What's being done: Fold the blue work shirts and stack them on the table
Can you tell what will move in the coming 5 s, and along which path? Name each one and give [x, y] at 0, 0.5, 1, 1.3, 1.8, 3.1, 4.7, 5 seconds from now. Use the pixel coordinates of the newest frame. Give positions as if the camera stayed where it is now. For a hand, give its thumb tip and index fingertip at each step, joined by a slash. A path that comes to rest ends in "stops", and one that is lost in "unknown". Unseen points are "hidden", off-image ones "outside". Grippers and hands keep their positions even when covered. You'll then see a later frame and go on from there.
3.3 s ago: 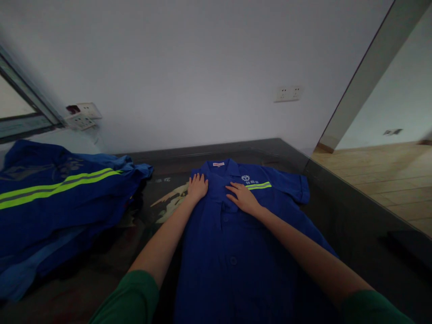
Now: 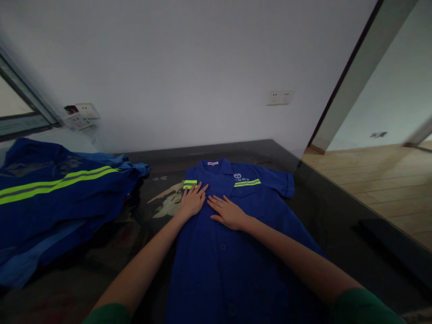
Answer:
blue work shirt with reflective stripes: [230, 231] [230, 231] [230, 231] [230, 231] [236, 249] [225, 248] [212, 245] [211, 233]
left hand: [204, 194]/[207, 185] [202, 192]/[205, 183] [202, 191]/[205, 183] [206, 191]/[209, 181] [280, 193]/[279, 187] [232, 174]/[231, 172] [198, 185]/[200, 191] [195, 181]/[188, 176]
right hand: [210, 218]/[205, 203] [208, 213]/[205, 199] [216, 224]/[213, 205] [331, 311]/[321, 306] outside outside outside [232, 230]/[228, 232]

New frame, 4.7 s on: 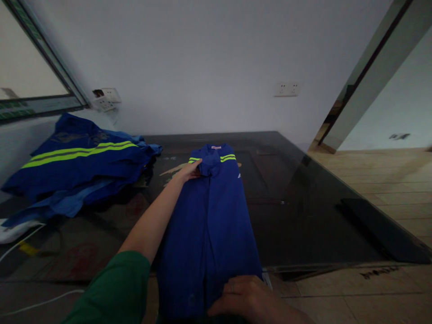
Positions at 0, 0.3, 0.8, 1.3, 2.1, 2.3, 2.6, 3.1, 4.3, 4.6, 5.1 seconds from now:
blue work shirt with reflective stripes: [211, 212] [211, 206] [213, 195] [215, 199] [213, 196] [212, 195] [212, 196] [212, 197] [213, 199] [214, 197] [216, 194]
left hand: [203, 161]/[204, 167] [200, 159]/[195, 156] [202, 162]/[202, 156] [200, 166]/[198, 163] [209, 171]/[211, 168] [208, 175]/[209, 176] [206, 176]/[207, 176] [208, 169]/[210, 170] [206, 166]/[207, 162] [207, 167]/[209, 163] [209, 169]/[211, 162]
right hand: outside/[207, 319] [226, 189]/[223, 192] [226, 151]/[232, 148] [235, 151]/[233, 150] [220, 155]/[218, 151] [214, 169]/[213, 169] [212, 170]/[213, 170] [212, 165]/[210, 162] [214, 159]/[215, 154] [224, 150]/[223, 149] [231, 149]/[232, 151]

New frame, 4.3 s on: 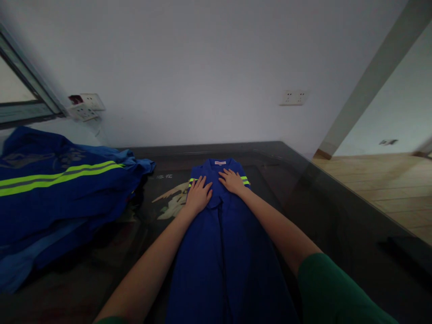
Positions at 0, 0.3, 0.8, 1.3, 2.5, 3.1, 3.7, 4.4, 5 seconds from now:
left hand: [212, 190]/[212, 183] [213, 191]/[214, 185] [215, 194]/[216, 183] [216, 194]/[213, 196] [225, 208]/[224, 211] [204, 173]/[211, 172] [220, 170]/[219, 172] [220, 173]/[221, 174] [220, 178]/[218, 177]
right hand: [219, 179]/[219, 172] [231, 168]/[228, 165] [237, 165]/[237, 166] [221, 187]/[219, 186] [219, 190]/[221, 189] [216, 204]/[218, 199] [227, 180]/[222, 179] [218, 204]/[216, 199] [232, 165]/[230, 164]

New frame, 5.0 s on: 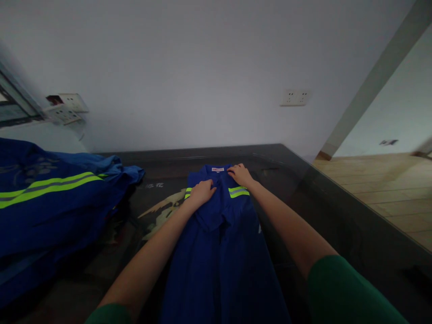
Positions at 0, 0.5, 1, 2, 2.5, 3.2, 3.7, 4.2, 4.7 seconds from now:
blue work shirt with reflective stripes: [220, 243] [220, 244] [220, 244] [220, 243] [220, 248] [220, 248] [220, 248] [220, 248] [220, 252]
left hand: [216, 188]/[213, 187] [210, 186]/[208, 181] [224, 197]/[223, 185] [219, 200]/[219, 189] [215, 222]/[215, 206] [217, 224]/[216, 206] [200, 264]/[211, 248] outside outside
right hand: [229, 173]/[227, 171] [234, 174]/[236, 172] [230, 185]/[231, 177] [223, 200]/[220, 199] [217, 212]/[218, 209] [215, 216]/[213, 204] [233, 241]/[224, 223] outside outside

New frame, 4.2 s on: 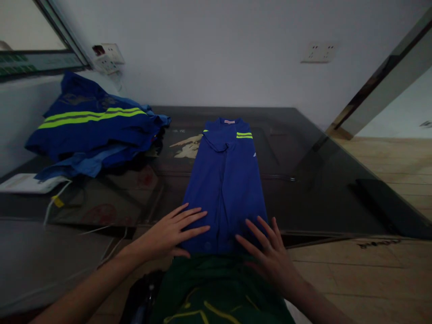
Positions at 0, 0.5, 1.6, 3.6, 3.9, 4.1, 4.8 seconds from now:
left hand: [189, 255]/[208, 229] [218, 218]/[227, 202] [212, 235]/[229, 233] [213, 137]/[215, 135] [209, 142]/[212, 143] [207, 141]/[209, 141] [206, 137]/[206, 142]
right hand: [248, 252]/[238, 237] [260, 252]/[272, 233] [276, 254]/[265, 246] unknown

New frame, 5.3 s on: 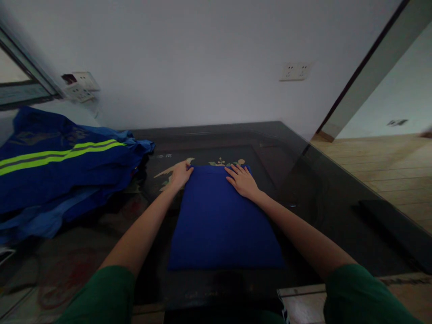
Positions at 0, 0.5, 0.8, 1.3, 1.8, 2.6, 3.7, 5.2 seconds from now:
blue work shirt with reflective stripes: [222, 213] [222, 213] [222, 213] [222, 213] [222, 213] [222, 213] [222, 213] [312, 170]
left hand: [192, 167]/[190, 165] [216, 177]/[217, 168] [208, 174]/[204, 167] [211, 186]/[214, 177] [203, 199]/[203, 185] [205, 229]/[208, 208] [193, 259]/[200, 227] [304, 196]/[302, 183]
right hand: [226, 178]/[225, 168] [226, 176]/[224, 167] [232, 174]/[232, 166] [231, 178]/[229, 168] [242, 196]/[239, 183] [248, 228]/[243, 208] [263, 240]/[256, 215] [341, 164]/[331, 158]

